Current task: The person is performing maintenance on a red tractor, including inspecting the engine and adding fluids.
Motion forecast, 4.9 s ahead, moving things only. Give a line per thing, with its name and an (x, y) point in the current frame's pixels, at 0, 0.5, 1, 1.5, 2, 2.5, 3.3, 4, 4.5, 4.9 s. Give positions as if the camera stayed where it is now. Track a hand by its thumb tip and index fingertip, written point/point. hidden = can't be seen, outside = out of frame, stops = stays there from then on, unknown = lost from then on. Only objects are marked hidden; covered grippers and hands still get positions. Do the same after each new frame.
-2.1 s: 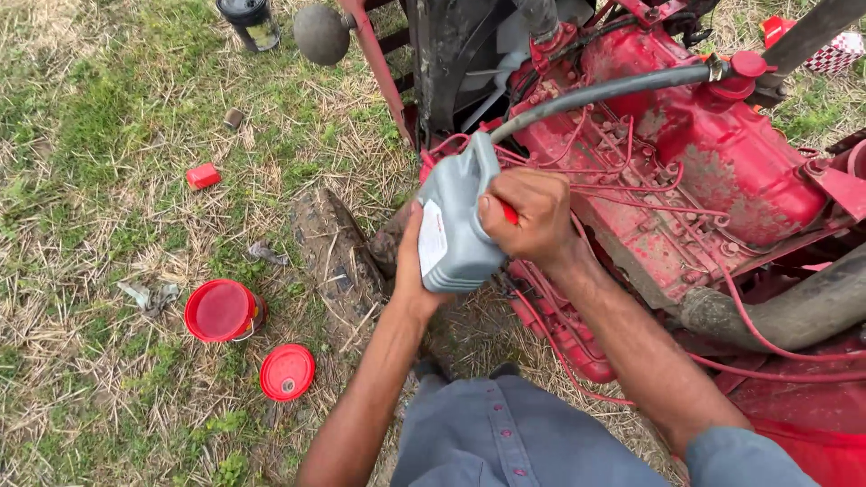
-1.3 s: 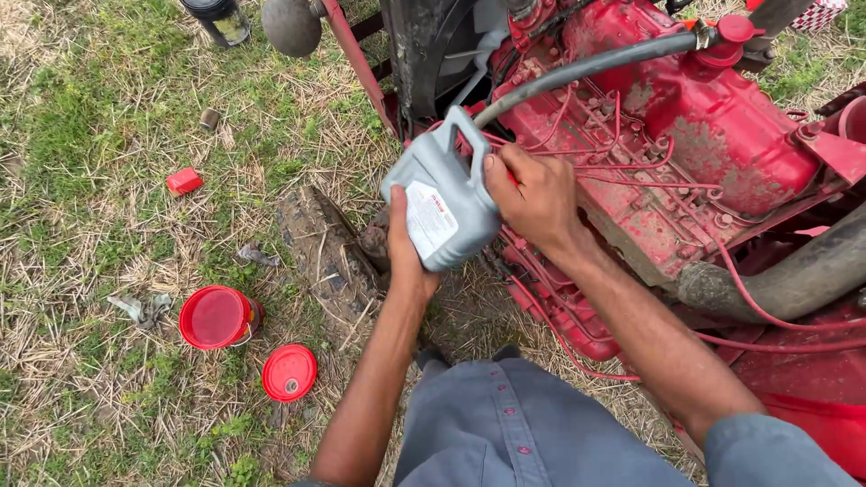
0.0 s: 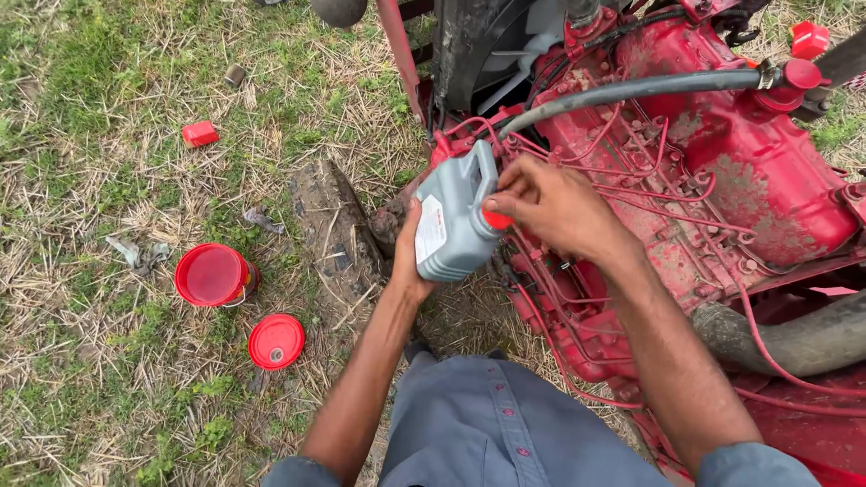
grey plastic coolant bottle: (457, 216) (434, 246) (415, 274) (412, 225) (434, 200) (436, 201) (441, 201) (443, 193) (447, 184) (451, 190)
small red bottle cap: (497, 215) (462, 167) (133, 328) (267, 379) stops
foil bottle seal: hidden (463, 229) (441, 252) (455, 223) (472, 192) (466, 199) (456, 190) (468, 184) (484, 169) (492, 198)
left hand: (414, 202)/(451, 198) (394, 238)/(431, 229) (372, 267)/(406, 250) (365, 228)/(409, 205) (388, 200)/(432, 181) (393, 199)/(438, 182) (400, 196)/(445, 181) (400, 190)/(444, 171) stops
right hand: (490, 209)/(498, 198) (469, 188)/(461, 163) (315, 232)/(291, 198) (439, 259)/(432, 224) (464, 222)/(463, 193) (460, 223)/(459, 194) (464, 211)/(464, 189) (473, 174)/(475, 166) (507, 154)/(507, 149) (491, 189)/(506, 185)

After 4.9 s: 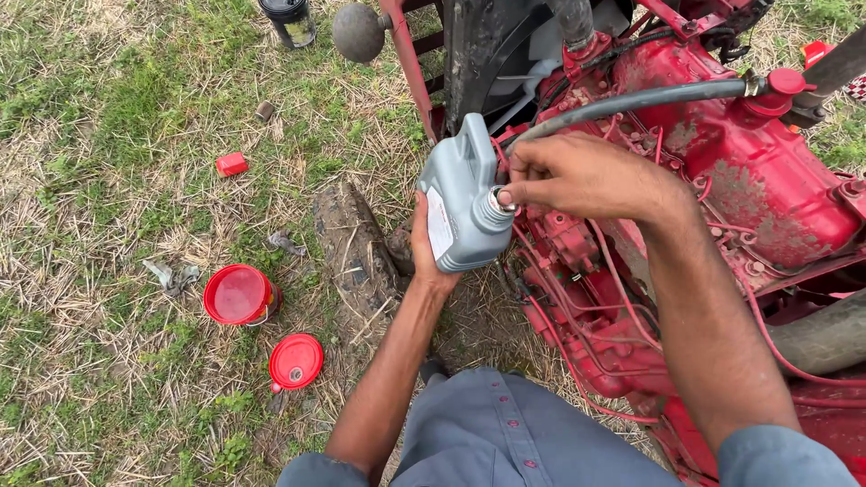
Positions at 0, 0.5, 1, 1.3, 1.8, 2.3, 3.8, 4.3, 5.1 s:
grey plastic coolant bottle: (464, 196) (460, 190) (450, 191) (460, 193) (477, 198) (477, 196) (475, 198) (484, 201) (487, 203)
foil bottle seal: (505, 202) (486, 172) hidden hidden hidden hidden hidden hidden hidden
left hand: (415, 193)/(457, 176) (414, 193)/(458, 173) (406, 193)/(449, 174) (412, 192)/(456, 175) (433, 189)/(473, 181) (433, 187)/(473, 177) (432, 192)/(469, 183) (440, 193)/(476, 186) (444, 191)/(482, 186)
right hand: (504, 192)/(518, 190) (492, 177)/(514, 179) (511, 212)/(531, 212) (509, 198)/(491, 187) (533, 228)/(518, 225) (528, 228)/(517, 219) (533, 210)/(533, 199) (537, 214)/(517, 187) (547, 221)/(536, 224)

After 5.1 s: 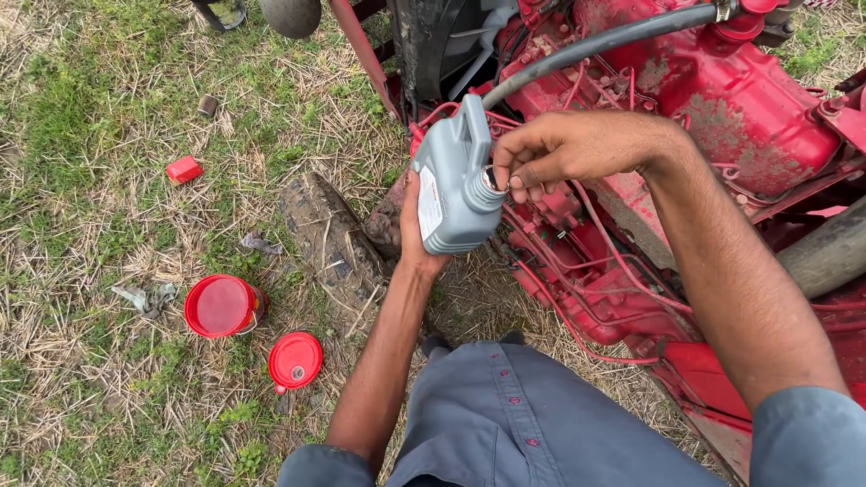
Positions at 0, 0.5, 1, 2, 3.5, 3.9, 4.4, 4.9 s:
grey plastic coolant bottle: (457, 179) (453, 176) (449, 176) (536, 222) outside outside outside outside
left hand: (410, 174)/(449, 162) (404, 175)/(448, 157) (404, 175)/(449, 159) (514, 182)/(541, 204) outside outside outside outside
right hand: (517, 189)/(506, 194) (500, 175)/(496, 176) (516, 199)/(515, 200) (571, 155)/(569, 160) outside outside outside outside

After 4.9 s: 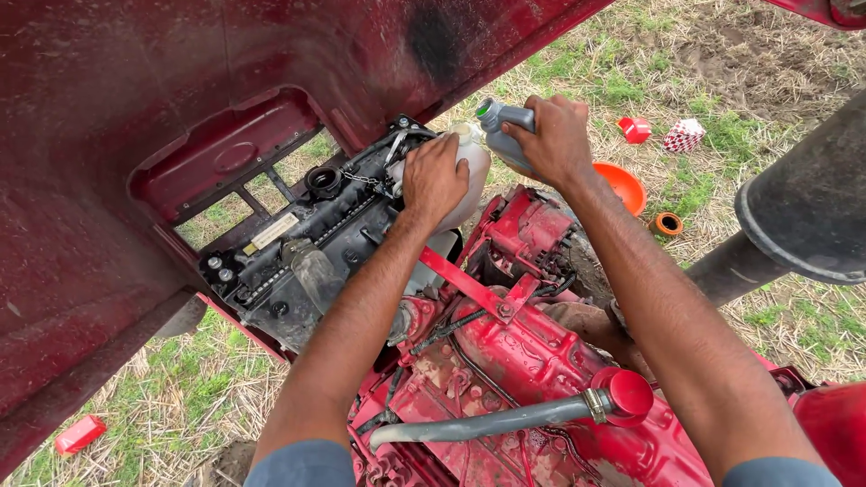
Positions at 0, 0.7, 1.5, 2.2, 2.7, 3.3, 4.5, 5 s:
grey plastic coolant bottle: (511, 138) (507, 131) (510, 136) (507, 137) (506, 133) (499, 128) (493, 125) (493, 124)
left hand: (464, 163)/(455, 135) (454, 159)/(445, 121) (452, 161)/(442, 120) (446, 162)/(438, 122) (444, 158)/(436, 119) (441, 155)/(432, 116) stops
right hand: (502, 127)/(523, 120) (496, 131)/(514, 126) (497, 138)/(515, 126) (496, 141)/(510, 125) (495, 137)/(508, 120) (490, 133)/(503, 119) (482, 130)/(499, 116) (483, 130)/(498, 115)

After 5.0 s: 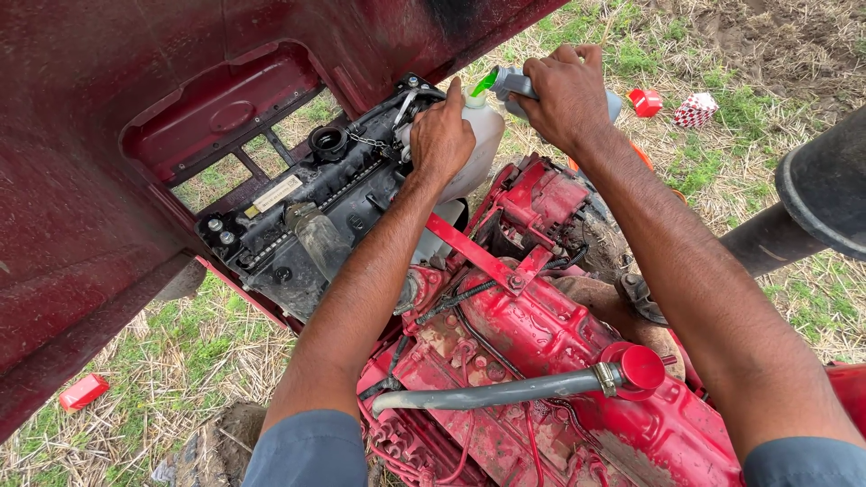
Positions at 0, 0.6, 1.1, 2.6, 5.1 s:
grey plastic coolant bottle: (522, 92) (522, 91) (523, 90) (576, 84) hidden
left hand: (459, 120)/(451, 77) (460, 120)/(452, 77) (459, 120)/(451, 76) (470, 117)/(470, 72) outside
right hand: (510, 98)/(528, 82) (513, 96)/(529, 83) (511, 97)/(530, 82) (592, 53)/(617, 67) outside

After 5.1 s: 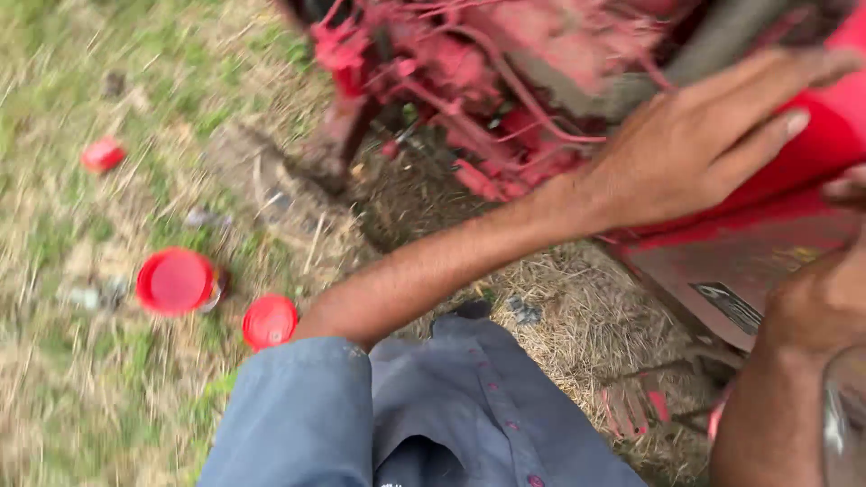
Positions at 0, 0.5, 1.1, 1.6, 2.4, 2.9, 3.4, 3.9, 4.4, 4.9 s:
clear cut plastic bottle: hidden hidden hidden (746, 347) (805, 331) (755, 476) (446, 406) (267, 345) (212, 272) (181, 263)
left hand: (782, 128)/(802, 80) (359, 306)/(359, 294) (295, 232)/(313, 231) (484, 275)/(516, 274) (758, 293)/(756, 278) (785, 423)/(744, 411) (421, 333)/(435, 334) (249, 341)/(274, 329) (231, 319)/(241, 311) (217, 297)/(191, 304)
right hand: (790, 185)/(773, 174) (369, 308)/(360, 299) (310, 252)/(301, 230) (500, 279)/(528, 261) (752, 365)/(827, 342) (719, 454)/(686, 424) (504, 374)/(484, 346) (349, 356)/(346, 286) (290, 289)/(275, 250) (310, 232)/(324, 220)

